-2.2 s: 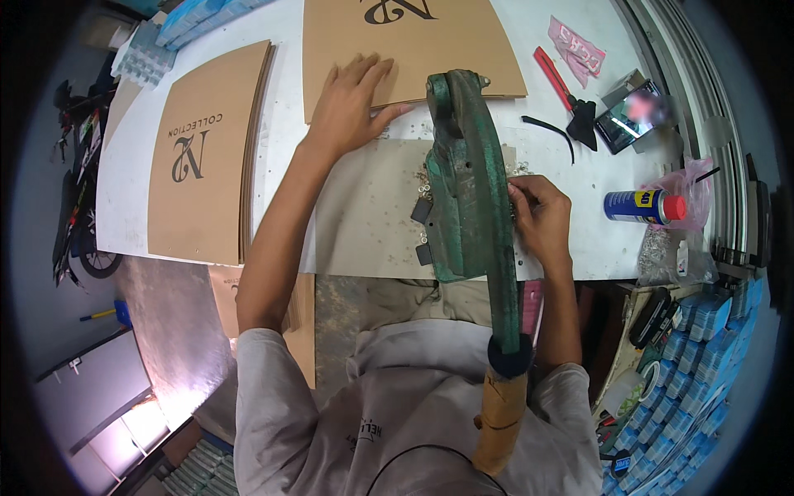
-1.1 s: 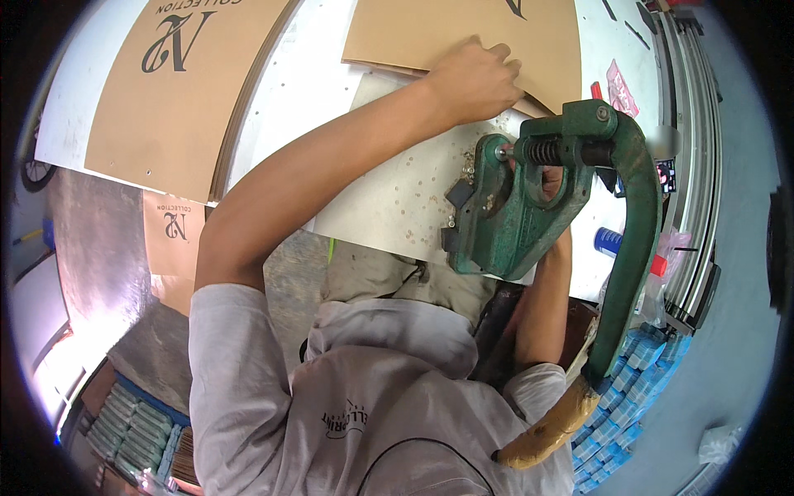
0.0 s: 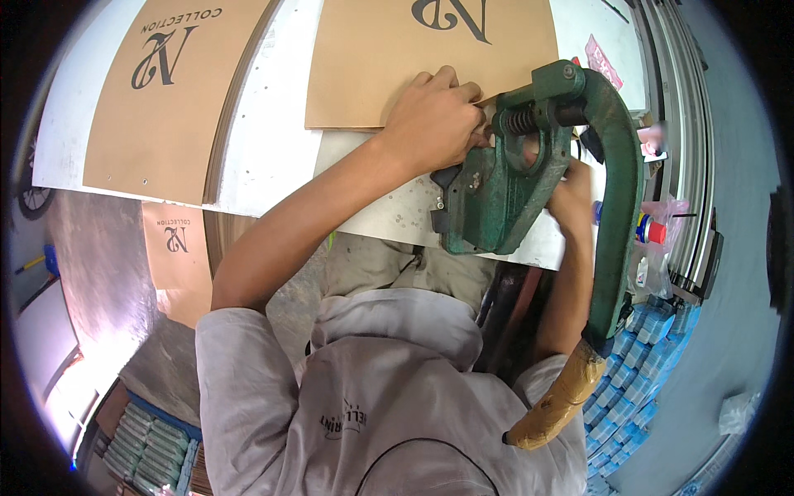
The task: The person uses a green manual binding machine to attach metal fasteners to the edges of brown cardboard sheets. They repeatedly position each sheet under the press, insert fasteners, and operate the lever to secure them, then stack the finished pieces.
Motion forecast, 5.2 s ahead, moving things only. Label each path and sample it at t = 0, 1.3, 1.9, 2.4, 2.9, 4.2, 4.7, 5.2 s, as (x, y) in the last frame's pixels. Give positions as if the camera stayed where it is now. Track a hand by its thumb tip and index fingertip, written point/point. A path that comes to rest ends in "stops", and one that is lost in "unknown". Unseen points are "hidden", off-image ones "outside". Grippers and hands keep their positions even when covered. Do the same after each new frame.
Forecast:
brown paper bag with NS Collection logo: (432, 43) (441, 39) (482, 46) (478, 50) (481, 32) (427, 25) (431, 34) (426, 52)
green press lever with taped handle: (617, 248) (617, 248) (617, 248) (558, 223) (626, 242) stops
left hand: (474, 140)/(476, 115) (404, 85)/(442, 71) (467, 134)/(475, 115) (471, 138)/(469, 118) (462, 9)/(469, 5) (432, 81)/(441, 60) (455, 98)/(476, 90) (466, 141)/(468, 118)
right hand: (545, 159)/(550, 157) (505, 143)/(507, 131) (521, 130)/(513, 133) (512, 417)/(540, 339) (558, 171)/(560, 157) (505, 144)/(505, 136) (509, 131)/(504, 130) (514, 136)/(514, 126)

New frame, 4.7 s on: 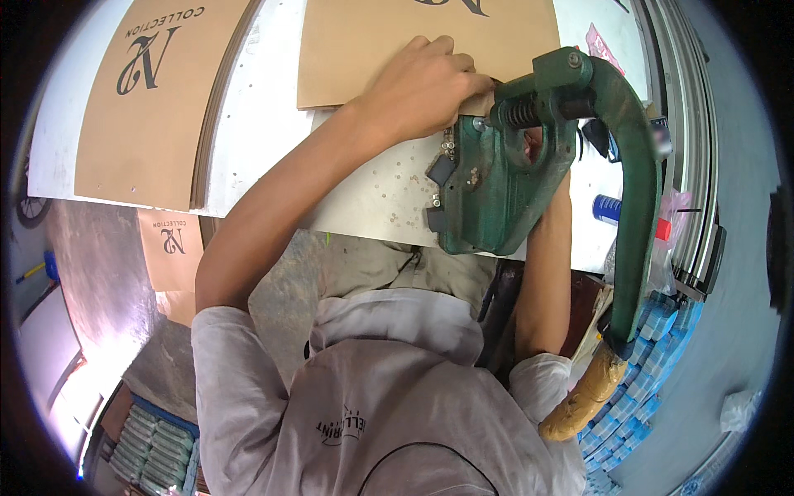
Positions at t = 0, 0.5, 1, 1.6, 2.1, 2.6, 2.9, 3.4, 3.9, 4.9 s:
brown paper bag with NS Collection logo: (428, 25) (424, 45) (424, 45) (438, 25) (445, 24) (472, 32) (479, 43) (478, 52) outside (137, 102)
green press lever with taped handle: (638, 242) (638, 242) (611, 258) (634, 251) (634, 251) (634, 251) (634, 251) (576, 222) (633, 256) (633, 256)
left hand: (453, 91)/(476, 83) (465, 137)/(468, 113) (464, 133)/(465, 108) (432, 113)/(447, 91) (393, 83)/(452, 66) (430, 91)/(455, 80) (459, 121)/(471, 106) (470, 142)/(470, 116) (391, 7)/outside (150, 188)/(150, 186)
right hand: (511, 126)/(506, 125) (516, 131)/(516, 121) (592, 423)/(626, 378) (545, 168)/(545, 160) (494, 147)/(502, 122) (522, 121)/(514, 119) (522, 131)/(516, 125) (608, 490)/(643, 421) (558, 170)/(565, 154) (539, 161)/(542, 156)

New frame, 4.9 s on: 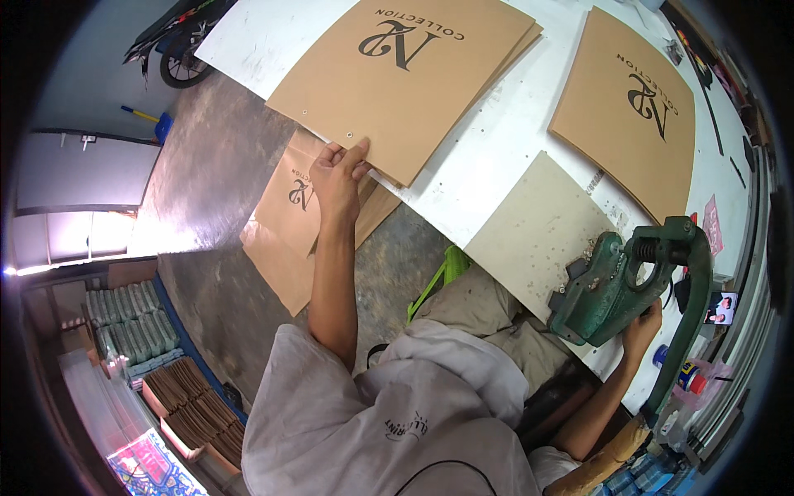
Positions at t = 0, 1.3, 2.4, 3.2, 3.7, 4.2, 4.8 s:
brown paper bag with NS Collection logo: (397, 74) (428, 69) (463, 88) stops
brown paper bag with NS Collection logo: (630, 114) (630, 114) (604, 152) (602, 166) (610, 169) (604, 152) (609, 148)
left hand: (358, 142)/(355, 140) (360, 122)/(343, 137) (601, 235)/(616, 228) (605, 251)/(611, 235) (592, 269)/(598, 253) (564, 191)/(573, 170) (565, 175)/(584, 175)
right hand: (635, 297)/(638, 295) (625, 262)/(624, 258) (638, 266)/(633, 262) (615, 446)/(644, 373) (653, 304)/(659, 297) (635, 279)/(642, 273) (640, 288)/(646, 279)

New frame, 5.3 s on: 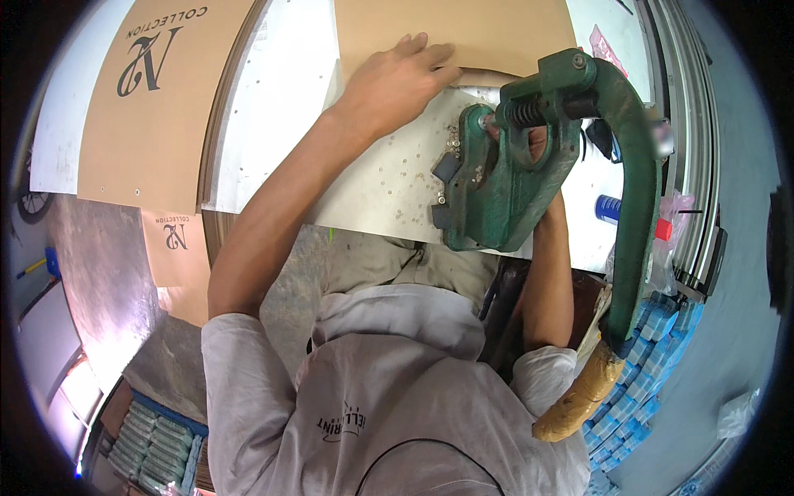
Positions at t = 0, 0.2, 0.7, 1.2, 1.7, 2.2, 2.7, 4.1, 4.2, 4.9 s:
brown paper bag with NS Collection logo: (453, 25) (455, 27) (454, 27) (457, 29) (479, 29) (485, 39) (497, 40) outside outside (444, 0)
left hand: (425, 80)/(447, 69) (410, 82)/(448, 70) (412, 85)/(446, 71) (412, 84)/(448, 70) (442, 85)/(469, 75) (456, 116)/(473, 101) (485, 136)/(483, 118) (457, 66)/(452, 69) (464, 78)/(459, 82) (435, 67)/(458, 57)
right hand: (493, 131)/(498, 123) (498, 139)/(504, 121) (500, 137)/(507, 114) (499, 135)/(506, 119) (524, 117)/(517, 117) (526, 127)/(518, 128) (535, 149)/(530, 148) (521, 151)/(523, 140) (522, 151)/(523, 141) (492, 138)/(495, 121)

